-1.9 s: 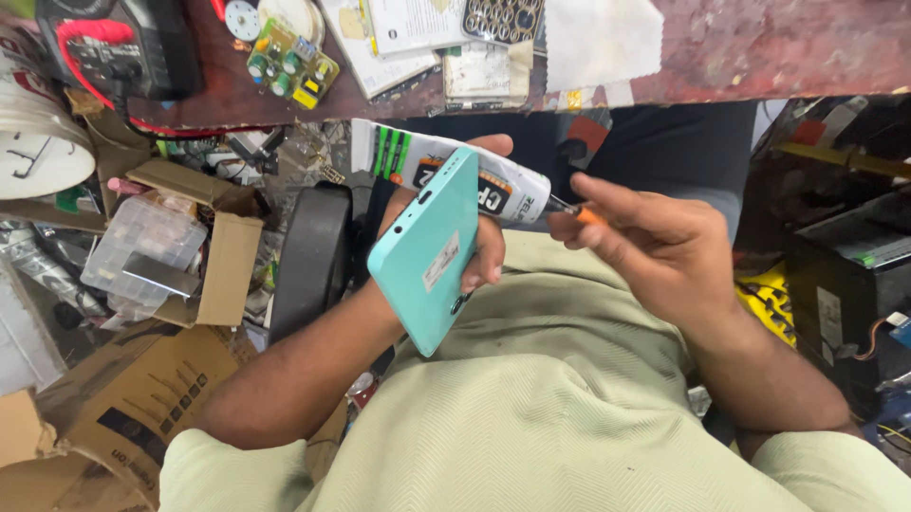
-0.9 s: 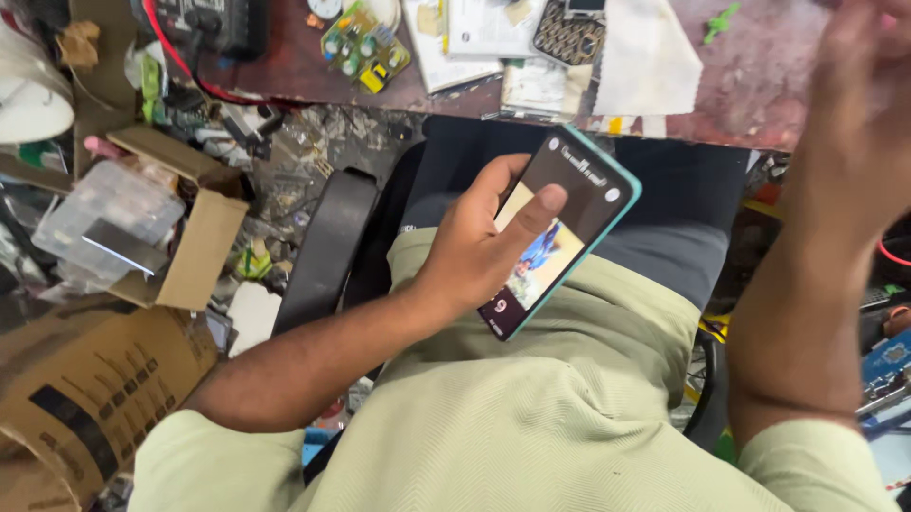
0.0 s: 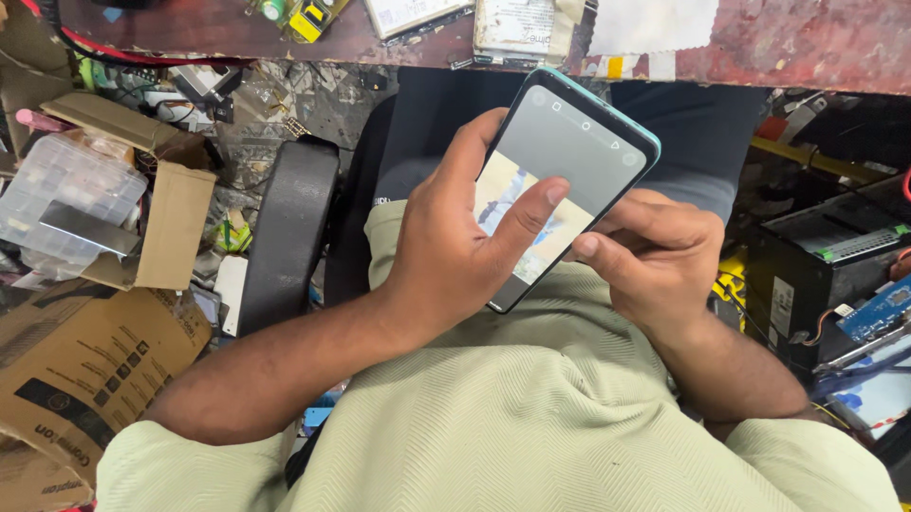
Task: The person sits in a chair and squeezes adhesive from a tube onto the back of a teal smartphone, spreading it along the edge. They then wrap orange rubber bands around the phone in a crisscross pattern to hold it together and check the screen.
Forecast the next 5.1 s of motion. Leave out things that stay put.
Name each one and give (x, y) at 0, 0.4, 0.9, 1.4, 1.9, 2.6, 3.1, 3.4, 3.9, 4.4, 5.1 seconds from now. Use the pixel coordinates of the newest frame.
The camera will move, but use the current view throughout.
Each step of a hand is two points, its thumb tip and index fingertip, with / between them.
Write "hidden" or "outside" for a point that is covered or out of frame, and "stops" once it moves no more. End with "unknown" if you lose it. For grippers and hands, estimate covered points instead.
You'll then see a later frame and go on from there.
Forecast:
teal smartphone: (558, 188) (569, 195) (571, 200) (569, 201) (583, 244) (566, 247) (580, 266) (583, 283) (578, 306) (566, 311) (538, 300)
left hand: (557, 188)/(524, 118) (564, 197)/(531, 131) (567, 210)/(529, 139) (567, 215)/(521, 141) (583, 251)/(551, 179) (572, 224)/(570, 182) (591, 277)/(565, 218) (588, 293)/(566, 239) (589, 305)/(575, 260) (574, 297)/(582, 266) (583, 288)/(580, 270)
right hand: (587, 241)/(587, 208) (603, 234)/(595, 224) (622, 226)/(612, 238) (648, 208)/(628, 223) (814, 159)/(674, 213) (710, 258)/(659, 216) (677, 314)/(651, 284) (660, 329)/(644, 304) (638, 344)/(635, 324) (633, 346)/(632, 327) (629, 338)/(632, 321)

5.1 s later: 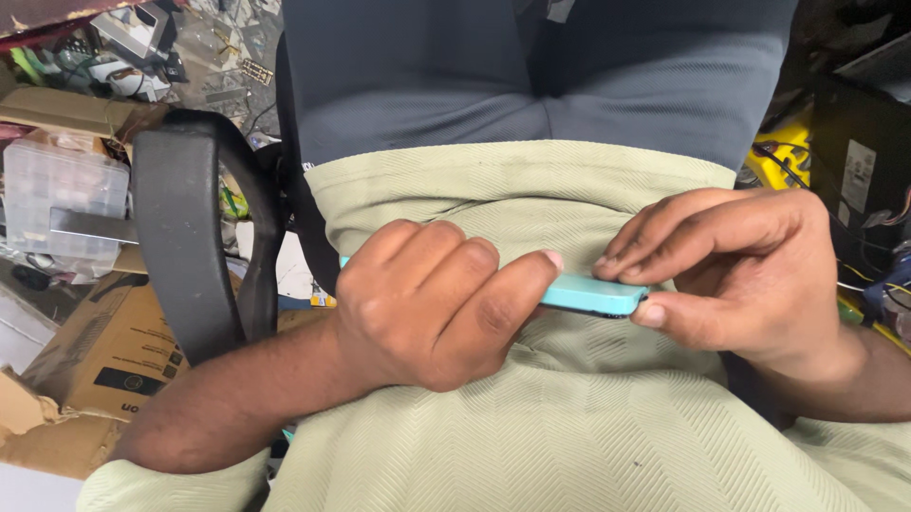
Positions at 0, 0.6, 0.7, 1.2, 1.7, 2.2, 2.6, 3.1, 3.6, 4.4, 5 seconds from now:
teal smartphone: (498, 284) (486, 278) (485, 277) (476, 277) (432, 279) (391, 287) (393, 288) (415, 292) (425, 289) (424, 270) (427, 263)
left hand: (550, 270)/(540, 248) (535, 262)/(537, 241) (535, 262)/(539, 241) (528, 263)/(534, 233) (489, 261)/(496, 226) (458, 248)/(426, 241) (526, 274)/(523, 307) (595, 300)/(584, 340) (575, 182)/(564, 173) (501, 284)/(459, 287) (628, 221)/(627, 148)
right hand: (636, 309)/(640, 284) (632, 292)/(630, 272) (631, 291)/(631, 269) (634, 288)/(628, 259) (624, 270)/(602, 241) (612, 260)/(574, 227) (600, 262)/(565, 244) (590, 279)/(573, 266) (588, 272)/(587, 279) (593, 266)/(586, 268) (591, 239)/(604, 242)

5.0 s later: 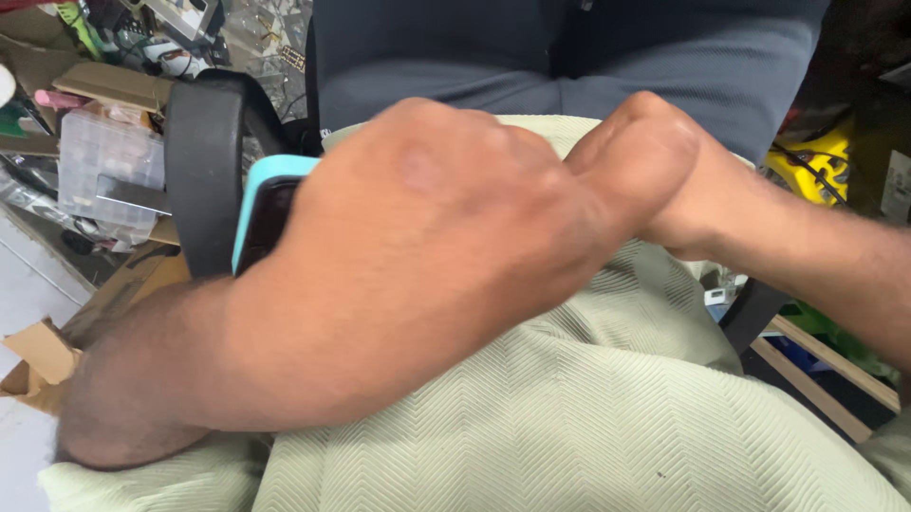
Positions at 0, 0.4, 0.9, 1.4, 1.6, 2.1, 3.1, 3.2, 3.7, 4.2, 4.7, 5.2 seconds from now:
teal smartphone: (413, 210) (534, 191) (565, 213) (577, 250) (577, 253) (553, 145) (582, 260) (580, 265) (564, 267) (552, 256) (509, 235) (491, 120)
left hand: (607, 150)/(606, 62) (543, 220)/(496, 170) (588, 250)/(513, 135) (545, 211)/(511, 212) (543, 218)/(516, 220) (579, 188)/(529, 98) (500, 249)/(417, 246) (490, 250)/(410, 250) (472, 238)/(393, 250) (466, 210)/(383, 217) (486, 202)/(464, 164) (474, 183)/(470, 114)
right hand: (592, 209)/(607, 214) (806, 186)/(652, 162) (819, 344)/(736, 219) (762, 350)/(731, 278) (766, 341)/(739, 270) (761, 227)/(749, 92) (747, 368)/(805, 268) (744, 370)/(797, 280) (730, 381)/(766, 296) (694, 387)/(701, 298) (714, 331)/(664, 235) (617, 181)/(607, 37)

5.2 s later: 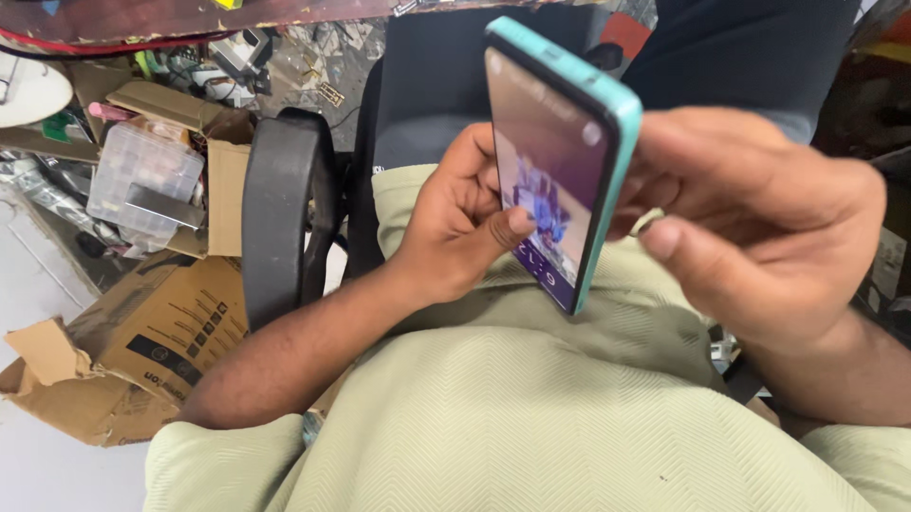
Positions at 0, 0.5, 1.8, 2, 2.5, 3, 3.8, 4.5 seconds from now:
teal smartphone: (555, 168) (565, 153) (563, 143) (556, 139) (508, 167) (502, 171) (511, 164) (520, 152)
left hand: (530, 214)/(528, 161) (519, 189)/(525, 129) (511, 186)/(509, 127) (509, 196)/(501, 131) (469, 175)/(484, 145) (471, 176)/(483, 151) (455, 176)/(485, 149) (488, 180)/(473, 127)
right hand: (652, 218)/(652, 124) (627, 191)/(661, 66) (656, 191)/(675, 61) (711, 140)/(689, 107) (830, 100)/(805, 128) (706, 141)/(697, 89) (579, 150)/(635, 105) (794, 69)/(790, 57)

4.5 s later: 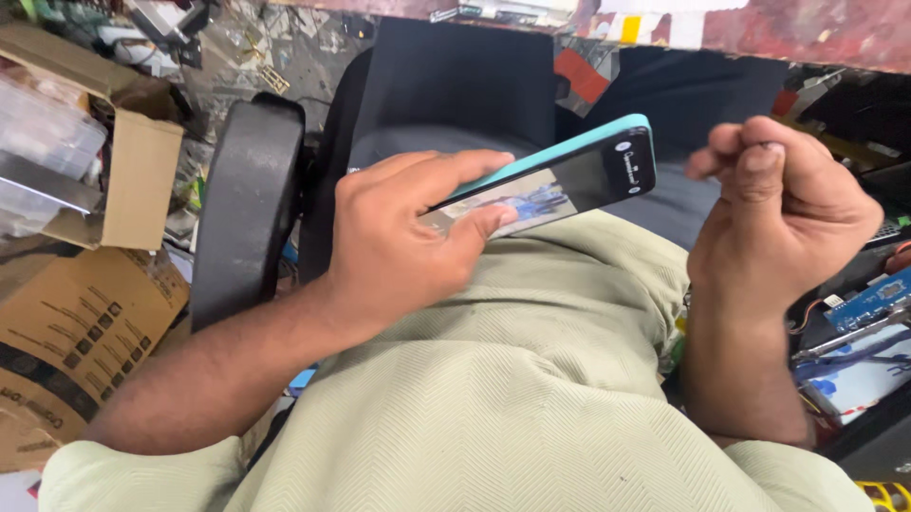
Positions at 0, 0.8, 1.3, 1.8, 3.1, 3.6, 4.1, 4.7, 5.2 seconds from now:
teal smartphone: (538, 188) (535, 218) (633, 155) (688, 128) (465, 101) (599, 86) (663, 27) (592, 50) (658, 81)
left hand: (502, 209)/(498, 159) (502, 236)/(512, 162) (633, 159)/(627, 87) (680, 128)/(665, 62) (447, 103)/(453, 25) (585, 84)/outside (668, 16)/outside (595, 27)/outside outside
right hand: (755, 148)/(748, 137) (754, 124)/(700, 183) (741, 123)/(721, 131) (733, 121)/(726, 125) unknown

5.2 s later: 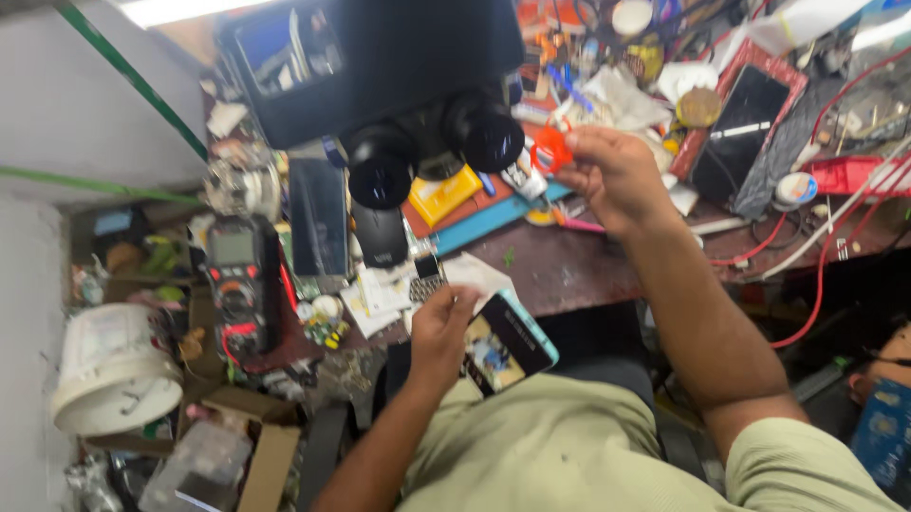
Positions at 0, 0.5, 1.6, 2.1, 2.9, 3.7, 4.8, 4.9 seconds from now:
teal smartphone: (501, 346) (550, 324) (448, 253) (512, 345) (432, 350) (463, 345) (445, 361) (455, 366)
bunch of orange rubber bands: (551, 149) (511, 273) (396, 223) stops
orange rubber band: hidden (572, 225) (542, 228) (481, 284) (397, 302) (426, 290) (414, 313) (443, 324)
orange rubber band: hidden hidden hidden (424, 234) (431, 229) (444, 287) (415, 218) (415, 218)
left hand: (470, 295)/(480, 298) (516, 279)/(521, 269) (407, 232)/(383, 232) (476, 291)/(478, 291) (409, 307)/(420, 305) (437, 297)/(446, 297) (429, 315)/(439, 307) (441, 319)/(451, 309)
right hand: (570, 131)/(560, 127) (586, 236)/(582, 230) (548, 219)/(540, 219) (500, 276)/(491, 270) (449, 239)/(441, 233) (469, 287)/(470, 287) (469, 299)/(467, 294) (471, 317)/(468, 313)

